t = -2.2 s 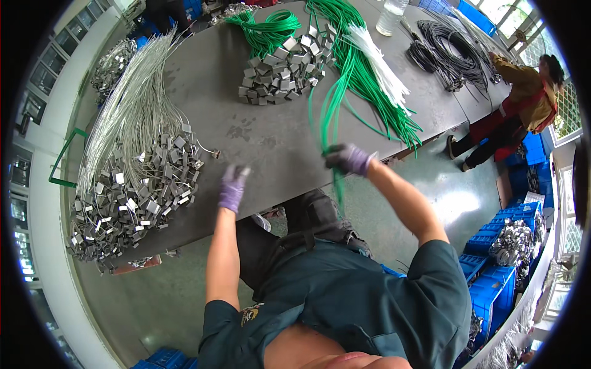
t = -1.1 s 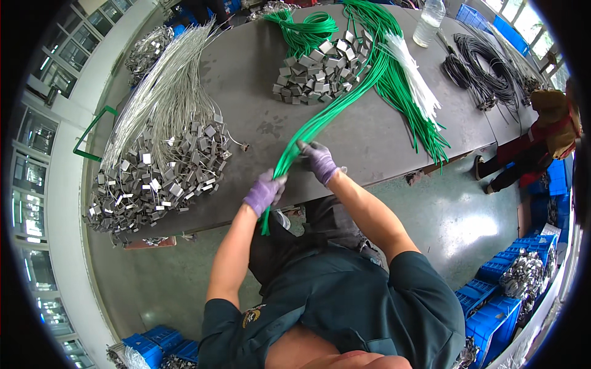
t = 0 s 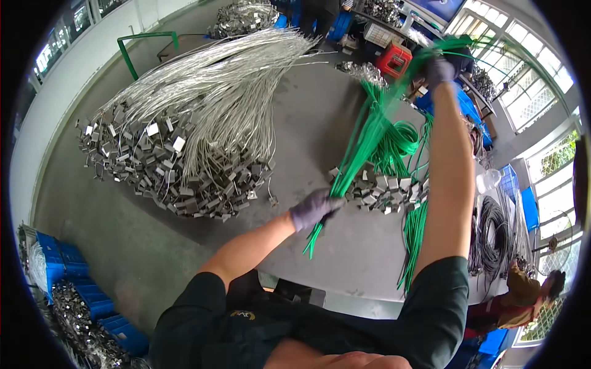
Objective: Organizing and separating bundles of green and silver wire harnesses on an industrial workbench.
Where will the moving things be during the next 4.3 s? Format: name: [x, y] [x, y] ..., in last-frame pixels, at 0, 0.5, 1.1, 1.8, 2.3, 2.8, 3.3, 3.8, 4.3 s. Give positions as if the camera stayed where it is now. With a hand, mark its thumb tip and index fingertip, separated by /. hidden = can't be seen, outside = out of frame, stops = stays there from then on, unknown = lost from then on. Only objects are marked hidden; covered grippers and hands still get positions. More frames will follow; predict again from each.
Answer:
bunch of green sleeving tubes: [380, 115] [319, 106] [316, 135] [313, 138] [315, 138] [316, 136] [316, 136] [317, 134] [308, 132]
left hand: [330, 199]/[326, 207] [312, 145]/[313, 151] [312, 160]/[314, 167] [299, 195]/[299, 198] [295, 192]/[297, 194] [292, 192]/[288, 193] [289, 184]/[289, 186] [298, 182]/[300, 184] [292, 169]/[293, 173]
right hand: [406, 41]/[407, 52] [314, 174]/[317, 169] [300, 180]/[297, 180] [303, 169]/[301, 167] [306, 169]/[302, 168] [305, 180]/[302, 178] [306, 181]/[305, 180] [307, 171]/[305, 173] [297, 181]/[298, 183]

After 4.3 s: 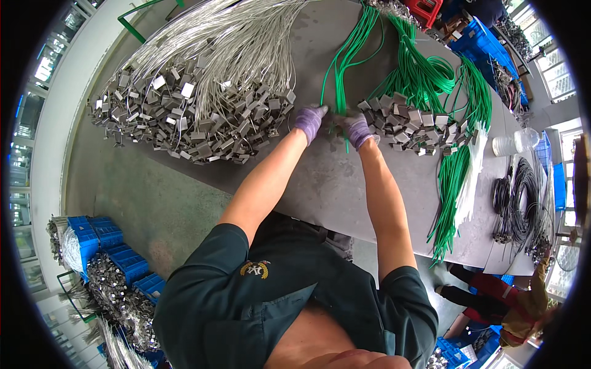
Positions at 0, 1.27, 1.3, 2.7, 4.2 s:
pair of silver wires with metal end blocks: hidden hidden hidden [198, 78] [221, 145]
left hand: [326, 104]/[328, 109] [222, 73]/[218, 74] [223, 74]/[219, 75] [191, 122]/[195, 109] [223, 182]/[229, 182]
right hand: [331, 117]/[332, 119] [334, 113]/[340, 105] [334, 114]/[339, 105] [333, 113]/[338, 111] [332, 111]/[335, 104]

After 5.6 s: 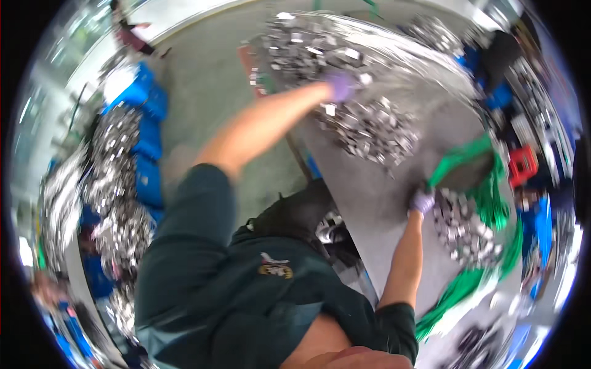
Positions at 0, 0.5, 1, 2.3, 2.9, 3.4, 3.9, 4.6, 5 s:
bunch of green sleeving tubes: [451, 161] [463, 155] [473, 157] [477, 157] [471, 155] [469, 157] [470, 157] [449, 159] [447, 159]
pair of silver wires with metal end blocks: [392, 78] [313, 134] [336, 185] [353, 178] [346, 184] [344, 187] [342, 187] [339, 185] [342, 176]
left hand: [352, 96]/[348, 95] [228, 186]/[232, 183] [271, 201]/[275, 202] [265, 194]/[268, 195] [267, 200]/[271, 200] [267, 202]/[272, 201] [268, 202]/[272, 201] [283, 200]/[286, 201] [313, 186]/[315, 188]
right hand: [422, 184]/[425, 185] [430, 182]/[429, 182] [446, 166]/[445, 165] [458, 172]/[455, 172] [448, 170]/[447, 170] [449, 170]/[447, 171] [449, 171]/[447, 171] [413, 171]/[409, 171] [402, 164]/[399, 167]

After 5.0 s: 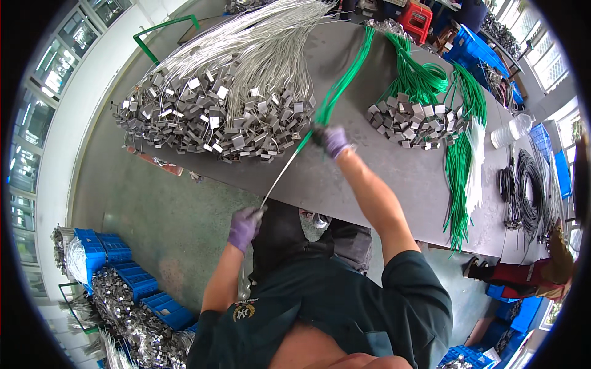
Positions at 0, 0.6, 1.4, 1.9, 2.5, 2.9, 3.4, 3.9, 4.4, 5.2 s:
bunch of green sleeving tubes: [342, 83] [333, 75] [334, 86] [337, 86] [329, 88] [337, 84] [326, 79] [327, 74] [327, 79] [324, 96]
pair of silver wires with metal end blocks: [275, 183] [278, 178] [277, 179] [292, 171] [286, 173] [288, 175] [280, 164] [294, 167] [299, 172] [284, 180]
left hand: [261, 213]/[264, 212] [272, 194]/[273, 197] [269, 190]/[266, 189] [284, 186]/[284, 181] [279, 192]/[283, 188] [278, 193]/[282, 193] [276, 175]/[277, 182] [286, 187]/[288, 194] [295, 187]/[300, 189] [278, 183]/[280, 175]
right hand: [311, 123]/[311, 128] [306, 127]/[308, 127] [317, 118]/[313, 122] [326, 115]/[322, 116] [307, 117]/[305, 122] [319, 113]/[316, 116] [306, 114]/[309, 120] [311, 110]/[318, 116] [312, 118]/[313, 123] [301, 135]/[305, 141]

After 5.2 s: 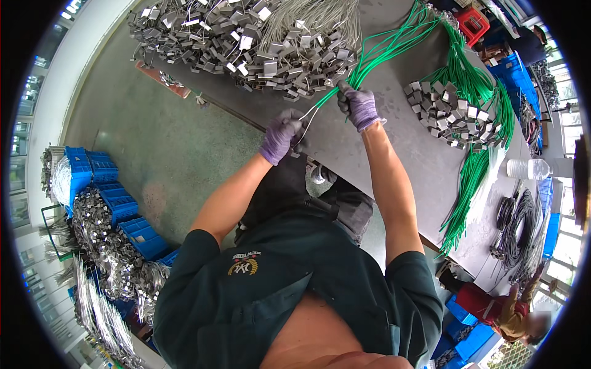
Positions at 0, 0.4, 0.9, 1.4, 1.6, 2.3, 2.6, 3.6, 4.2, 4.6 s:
bunch of green sleeving tubes: [379, 54] [380, 52] [384, 56] [380, 58] [396, 49] [408, 55] [412, 56] [409, 54] [411, 50] [414, 44]
pair of silver wires with metal end blocks: [306, 125] [317, 128] [341, 121] [340, 104] [345, 105] [363, 110] stops
pair of silver wires with metal end blocks: hidden hidden hidden hidden hidden hidden hidden hidden [335, 43] [328, 60]
left hand: [301, 125]/[305, 118] [301, 96]/[312, 99] [333, 101]/[340, 106] [323, 88]/[332, 95] [360, 102]/[353, 92] [322, 35]/[328, 28] [329, 29]/[335, 23] [322, 46]/[323, 43] [331, 75]/[337, 78] [324, 93]/[330, 95]
right hand: [340, 83]/[342, 91] [338, 88]/[340, 99] [357, 85]/[356, 96] [349, 92]/[348, 100] [381, 83]/[385, 85] [395, 100]/[394, 98] [394, 101]/[395, 97] [392, 98]/[393, 96] [395, 94]/[393, 92] [390, 66]/[383, 66]

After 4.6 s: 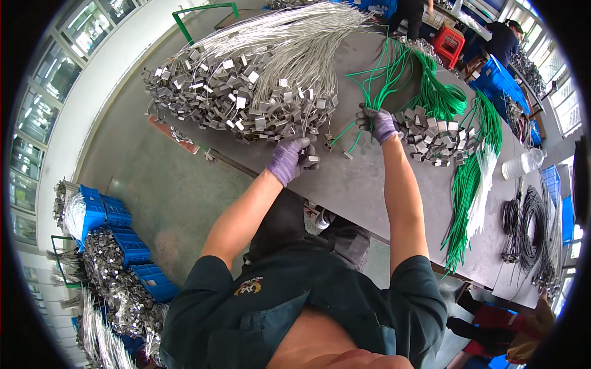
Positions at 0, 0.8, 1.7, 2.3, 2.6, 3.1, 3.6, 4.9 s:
bunch of green sleeving tubes: [384, 81] [380, 78] [372, 82] [370, 73] [367, 70] [367, 77] [373, 80] [389, 70]
pair of silver wires with metal end blocks: [307, 111] [305, 116] [322, 129] [305, 158] [281, 156] [262, 171] [291, 167] [301, 164]
left hand: [307, 139]/[313, 140] [305, 144]/[311, 140] [316, 166]/[319, 163] [282, 228]/[285, 221] [228, 269]/[229, 267] [229, 252]/[231, 250] [250, 217]/[254, 218] [256, 218]/[257, 221]
right hand: [367, 107]/[361, 108] [361, 99]/[355, 98] [339, 102]/[334, 103] [328, 86]/[324, 92] [325, 76]/[319, 81] [329, 89]/[326, 91] [341, 99]/[338, 99] [387, 81]/[381, 83]

